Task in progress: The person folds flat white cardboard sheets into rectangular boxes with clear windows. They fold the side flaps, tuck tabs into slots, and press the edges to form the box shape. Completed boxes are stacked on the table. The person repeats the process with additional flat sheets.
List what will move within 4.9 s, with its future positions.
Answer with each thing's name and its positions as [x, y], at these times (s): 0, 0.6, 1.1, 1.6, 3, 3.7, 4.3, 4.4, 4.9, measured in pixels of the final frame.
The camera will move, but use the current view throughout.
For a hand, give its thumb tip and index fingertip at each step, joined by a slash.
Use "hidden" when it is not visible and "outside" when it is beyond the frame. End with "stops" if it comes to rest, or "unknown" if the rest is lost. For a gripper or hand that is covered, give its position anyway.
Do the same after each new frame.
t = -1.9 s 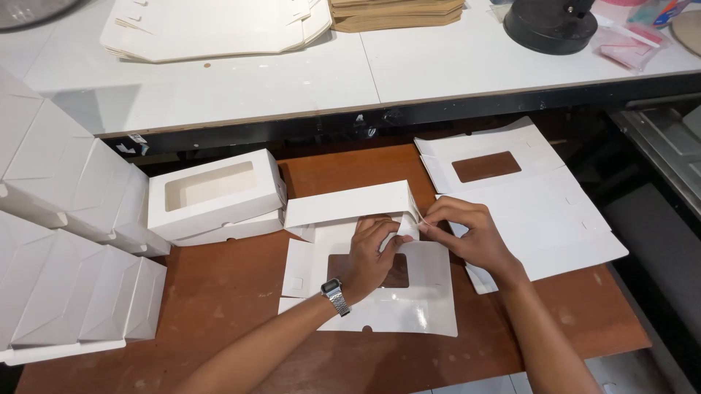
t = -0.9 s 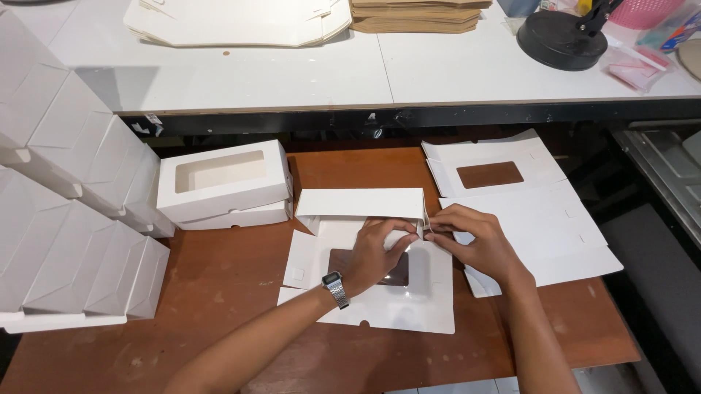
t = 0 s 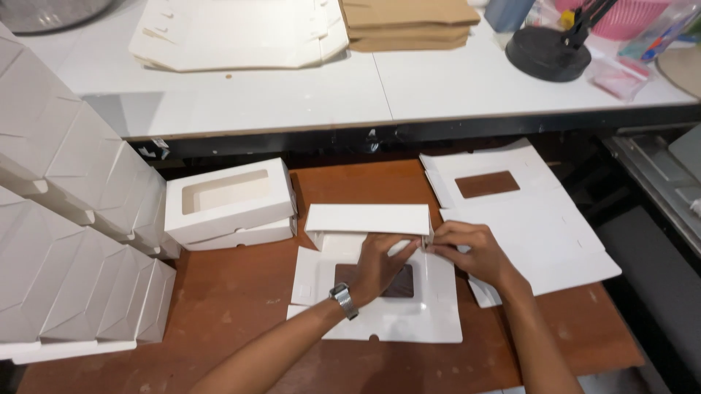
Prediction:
white cardboard box with clear window: [372, 263] [371, 263] [376, 259] [379, 256] [391, 253] [381, 252] [379, 250] [378, 250] [374, 244]
left hand: [420, 245]/[424, 238] [415, 250]/[408, 244] [436, 241]/[421, 243] [423, 239]/[417, 238] [440, 236]/[438, 230] [432, 234]/[418, 239] [425, 233]/[418, 235] [428, 229]/[423, 231] [437, 229]/[430, 232]
right hand: [428, 244]/[423, 246] [426, 245]/[420, 247] [433, 242]/[442, 247] [430, 248]/[433, 240] [446, 236]/[448, 239] [439, 237]/[449, 242] [438, 233]/[436, 231] [438, 234]/[437, 232] [435, 235]/[441, 227]

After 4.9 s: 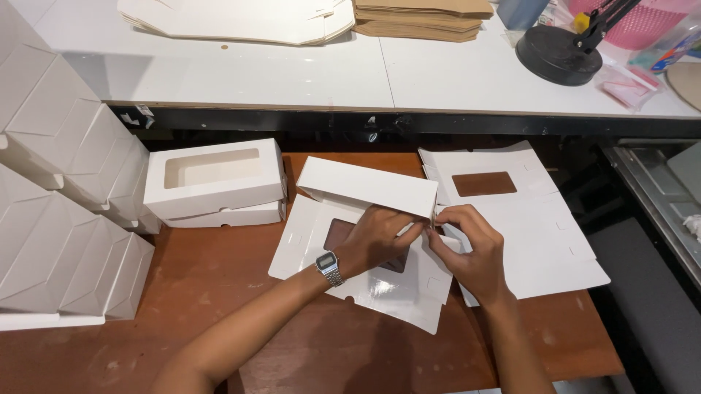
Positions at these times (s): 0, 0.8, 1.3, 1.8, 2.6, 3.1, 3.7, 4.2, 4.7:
white cardboard box with clear window: [365, 233] [392, 256] [395, 253] [383, 240] [394, 226] [397, 226] [398, 224] stops
left hand: [430, 222]/[423, 225] [445, 229]/[438, 228] [470, 258]/[470, 247] [404, 326]/[392, 325] [366, 291]/[370, 287] [376, 290]/[372, 292] [374, 293]/[377, 292] [380, 290]/[378, 292] [366, 275]/[363, 285]
right hand: [428, 228]/[435, 221] [457, 229]/[457, 202] [461, 242]/[466, 211] [557, 201]/[471, 176] [460, 212]/[471, 194] [459, 212]/[473, 194] [459, 211]/[473, 194] [460, 211]/[470, 197] [456, 213]/[463, 201]

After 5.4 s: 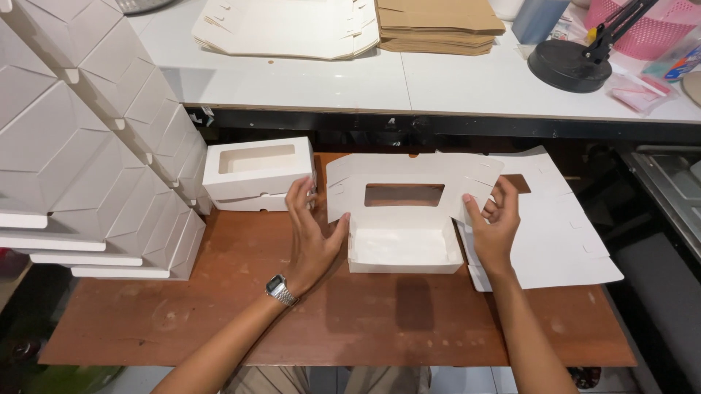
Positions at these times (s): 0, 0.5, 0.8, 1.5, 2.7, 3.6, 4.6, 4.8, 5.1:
white cardboard box with clear window: [405, 219] [401, 220] [398, 227] [402, 243] [400, 218] [405, 215] stops
left hand: [346, 216]/[313, 178] [350, 204]/[344, 171] [329, 203]/[346, 174] [358, 196]/[359, 195] [350, 192]/[349, 172] [468, 219]/[458, 207] [459, 222]/[455, 217] stops
right hand: [470, 199]/[496, 178] [457, 206]/[471, 188] [472, 207]/[476, 196] [471, 206]/[474, 215] [458, 207]/[463, 188] [453, 226]/[466, 202] [474, 214]/[471, 216] stops

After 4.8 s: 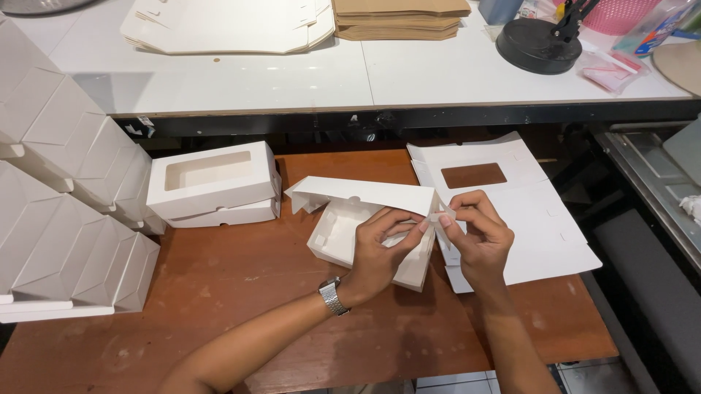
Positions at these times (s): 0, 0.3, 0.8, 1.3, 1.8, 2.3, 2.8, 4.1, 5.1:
white cardboard box with clear window: [370, 224] [370, 226] [366, 226] [356, 191] [342, 190] [344, 198] [329, 195] [335, 205] [335, 202]
left hand: [425, 227]/[423, 220] [425, 228]/[423, 220] [425, 228]/[421, 220] [395, 185]/[388, 178] [374, 169]/[377, 160] [384, 175]/[379, 168] [381, 171]/[377, 164] [376, 179]/[365, 159] [362, 159]/[373, 165]
right hand: [440, 216]/[438, 220] [442, 215]/[439, 218] [437, 215]/[433, 212] [408, 171]/[408, 169] [387, 161]/[392, 167] [385, 172]/[389, 179] [388, 165]/[384, 161] [373, 178]/[372, 183] [372, 153]/[371, 157]

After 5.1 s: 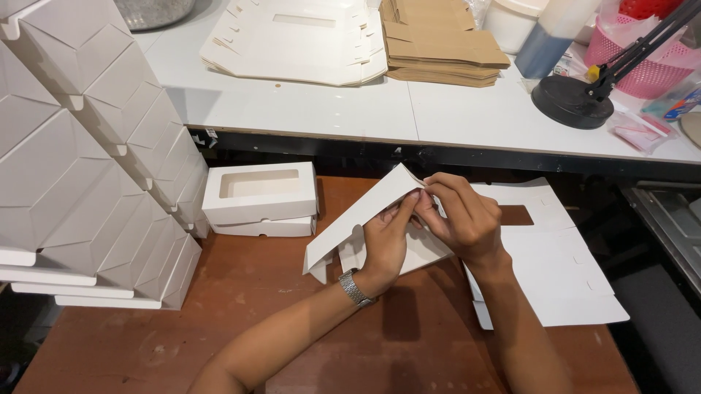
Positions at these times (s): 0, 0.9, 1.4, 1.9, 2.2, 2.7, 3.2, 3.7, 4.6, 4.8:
white cardboard box with clear window: [386, 228] [439, 251] [425, 263] [440, 233] [450, 195] [455, 259] [421, 256] [420, 251] stops
left hand: [414, 191]/[423, 197] [457, 226]/[441, 179] [402, 227]/[421, 192] [399, 191]/[419, 146] [379, 181]/[368, 135] [422, 272]/[395, 216] [428, 313]/[422, 311] [434, 308]/[434, 303] stops
right hand: [427, 186]/[427, 190] [474, 180]/[473, 188] [442, 191]/[448, 199] [533, 160]/[531, 154] [665, 319]/[584, 311] [457, 315]/[457, 306] [462, 314]/[461, 313] [456, 324]/[456, 319] [449, 312]/[448, 311] [448, 311]/[448, 310]

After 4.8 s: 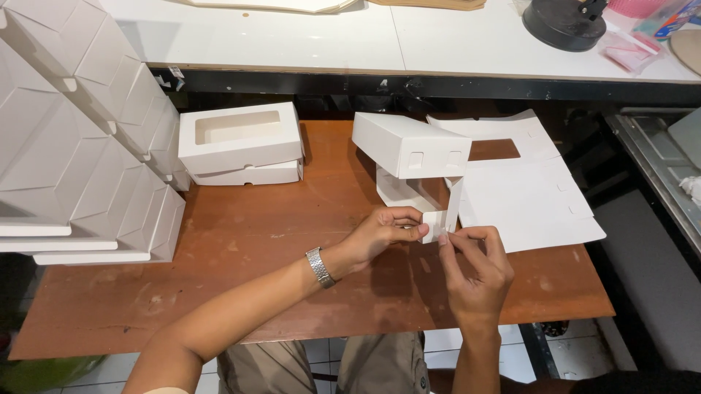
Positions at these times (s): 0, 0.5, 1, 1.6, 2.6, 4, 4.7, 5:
white cardboard box with clear window: [416, 177] [419, 175] [421, 179] [419, 186] [432, 182] [377, 181] [375, 202] [377, 205]
left hand: [428, 231]/[428, 231] [426, 232]/[433, 219] [440, 241]/[446, 224] [445, 247]/[450, 232] [449, 236]/[446, 233] [311, 179]/[312, 160] [309, 207]/[325, 177] [310, 204]/[327, 187]
right hand: [445, 236]/[444, 235] [449, 233]/[453, 233] [449, 236]/[448, 244] [451, 240]/[451, 245] [442, 253]/[447, 232] [428, 182]/[425, 164] [438, 205]/[419, 177] [425, 252]/[414, 170]

